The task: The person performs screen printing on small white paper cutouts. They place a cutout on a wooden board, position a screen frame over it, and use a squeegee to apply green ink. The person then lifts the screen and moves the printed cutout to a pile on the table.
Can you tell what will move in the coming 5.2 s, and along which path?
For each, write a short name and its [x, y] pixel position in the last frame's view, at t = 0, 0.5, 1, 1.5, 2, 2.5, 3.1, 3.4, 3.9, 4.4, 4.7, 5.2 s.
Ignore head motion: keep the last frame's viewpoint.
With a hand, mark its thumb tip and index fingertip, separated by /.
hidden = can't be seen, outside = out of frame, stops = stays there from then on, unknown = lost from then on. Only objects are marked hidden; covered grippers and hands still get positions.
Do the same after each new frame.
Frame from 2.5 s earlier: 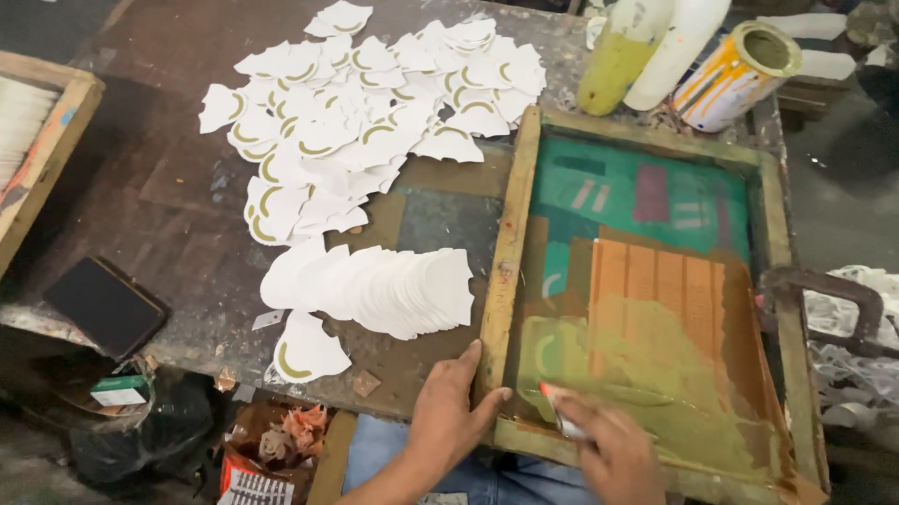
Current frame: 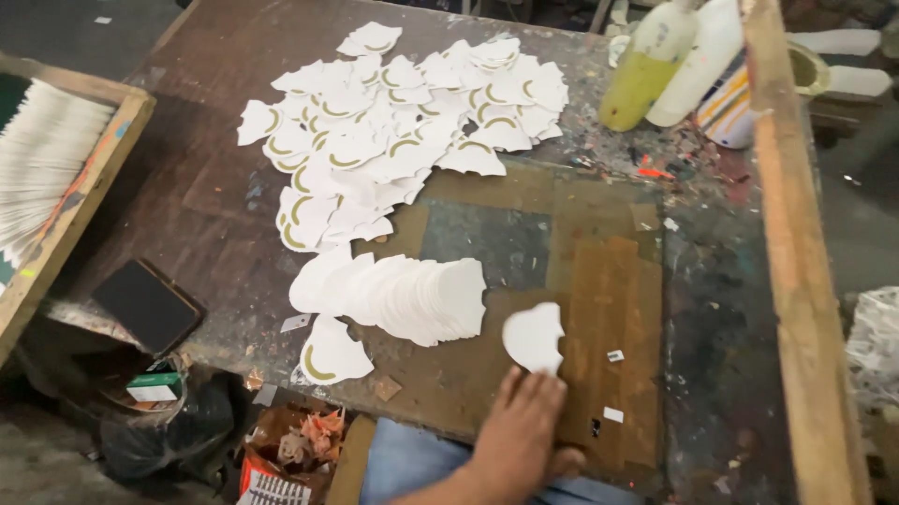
wooden screen printing frame: hidden hidden hidden [772, 323] [775, 310] [676, 305] [646, 322] [643, 320] [643, 312] [650, 315] [652, 317] [644, 312]
small orange-edged squeegee: hidden hidden hidden [880, 498] [865, 471] [665, 419] [610, 406] [601, 420] [667, 437] [768, 431] [795, 432] [716, 370]
blank white paper cutout: [534, 338] [577, 357] [582, 364] [594, 364] [540, 316] [457, 304] stops
left hand: [574, 453]/[548, 377] [625, 454]/[604, 369] [609, 482]/[611, 417] [589, 446]/[600, 397] [544, 375]/[555, 351] [525, 382]/[515, 331] [505, 378]/[489, 343] [510, 381]/[490, 342] [508, 374]/[489, 337] [518, 379]/[497, 340] [523, 385]/[498, 343] [525, 386]/[497, 343]

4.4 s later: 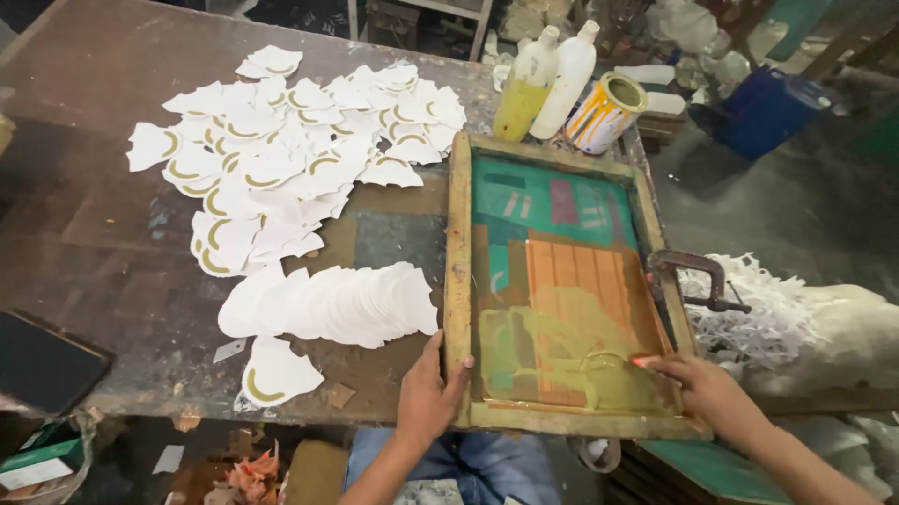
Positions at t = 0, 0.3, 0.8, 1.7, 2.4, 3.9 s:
small orange-edged squeegee: [652, 366] [668, 364] [609, 331] [618, 393] [617, 396] [589, 390]
right hand: [677, 393]/[645, 359] [692, 397]/[672, 366] [625, 331]/[618, 337] [620, 401]/[606, 376] [619, 401]/[619, 393] [639, 411]/[589, 403]

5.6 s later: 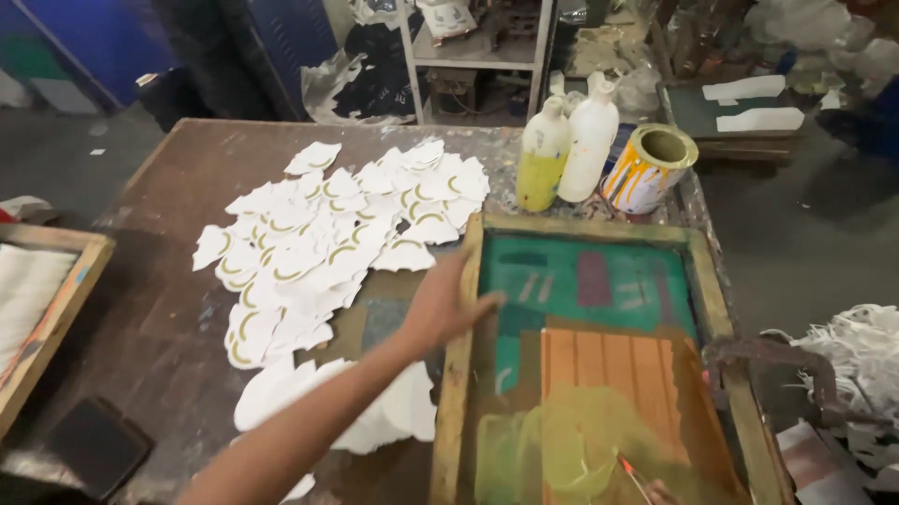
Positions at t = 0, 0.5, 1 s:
plastic bottle of yellow-green liquid: [542, 156] [507, 142] [521, 265]
left hand: [499, 302]/[471, 248] [540, 161]/[484, 114] [515, 289]/[538, 234]

